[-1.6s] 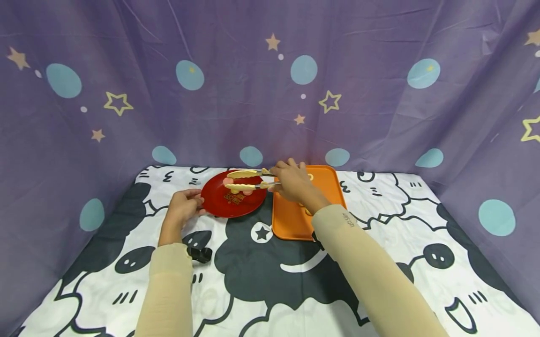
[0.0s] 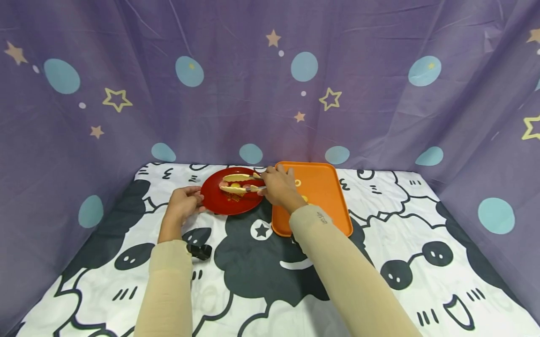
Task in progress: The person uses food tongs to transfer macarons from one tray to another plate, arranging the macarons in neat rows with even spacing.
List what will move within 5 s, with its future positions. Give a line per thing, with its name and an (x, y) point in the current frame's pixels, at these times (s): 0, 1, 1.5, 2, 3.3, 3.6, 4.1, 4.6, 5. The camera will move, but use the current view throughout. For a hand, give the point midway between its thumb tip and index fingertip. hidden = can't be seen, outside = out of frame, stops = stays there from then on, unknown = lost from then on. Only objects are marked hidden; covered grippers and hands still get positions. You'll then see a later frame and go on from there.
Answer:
yellow-tipped food tongs: (256, 183) (269, 175) (287, 175) (310, 182) (350, 207) stops
right hand: (252, 185) (268, 176) (285, 177) (309, 184) (348, 208) stops

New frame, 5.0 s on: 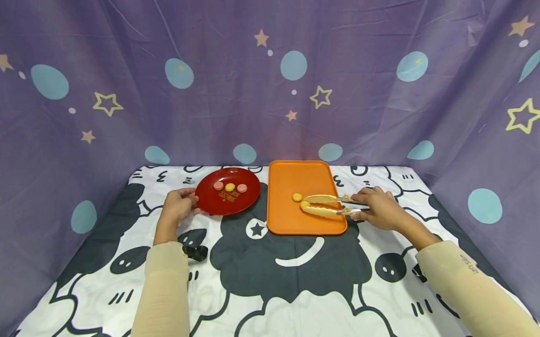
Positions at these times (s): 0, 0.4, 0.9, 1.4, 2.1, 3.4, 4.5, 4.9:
yellow-tipped food tongs: (344, 205) (342, 201) (334, 193) (323, 185) (300, 182) (271, 187) (263, 188) (264, 187)
yellow macaron: (305, 204) (303, 200) (294, 193) (283, 187) (259, 184) (236, 192) (232, 195) (231, 195)
right hand: (344, 207) (342, 203) (334, 195) (321, 189) (299, 183) (270, 190) (263, 192) (263, 189)

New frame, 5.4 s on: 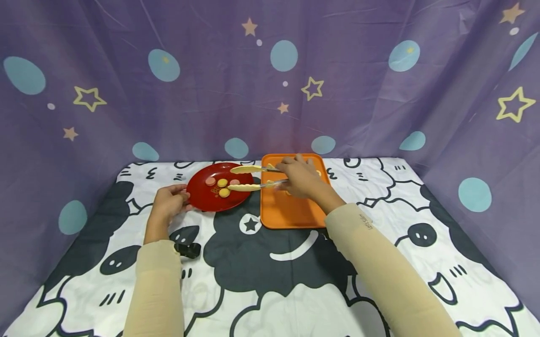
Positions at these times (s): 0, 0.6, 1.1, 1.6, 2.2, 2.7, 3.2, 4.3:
yellow-tipped food tongs: (269, 177) (288, 179) (303, 184) (316, 190) (327, 191) (328, 189) (328, 191) (323, 187)
right hand: (267, 180) (287, 180) (302, 186) (314, 191) (325, 194) (326, 193) (326, 194) (322, 189)

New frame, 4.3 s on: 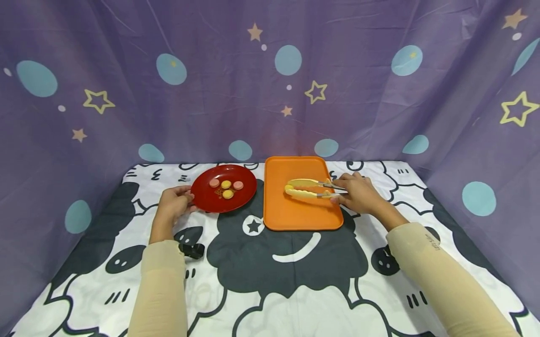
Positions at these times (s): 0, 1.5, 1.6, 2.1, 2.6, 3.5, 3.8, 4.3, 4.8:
yellow-tipped food tongs: (326, 189) (276, 179) (271, 180) (256, 182) (250, 184) (249, 186) (248, 187) (249, 185) (253, 179)
yellow macaron: (289, 188) (237, 182) (233, 184) (219, 186) (216, 187) (216, 190) stops
right hand: (325, 191) (273, 181) (269, 182) (255, 184) (249, 187) (247, 192) (247, 192) (247, 190) (250, 181)

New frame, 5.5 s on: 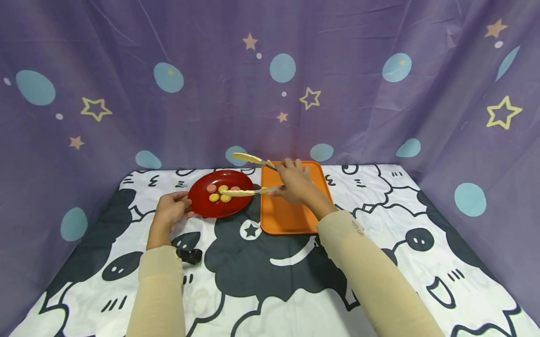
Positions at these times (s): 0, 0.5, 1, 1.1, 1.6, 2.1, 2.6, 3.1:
yellow-tipped food tongs: (266, 178) (284, 177) (310, 176) (317, 176) (339, 178) (355, 180) (362, 184) (357, 188)
right hand: (264, 180) (282, 178) (308, 177) (314, 177) (337, 183) (352, 189) (357, 190) (352, 194)

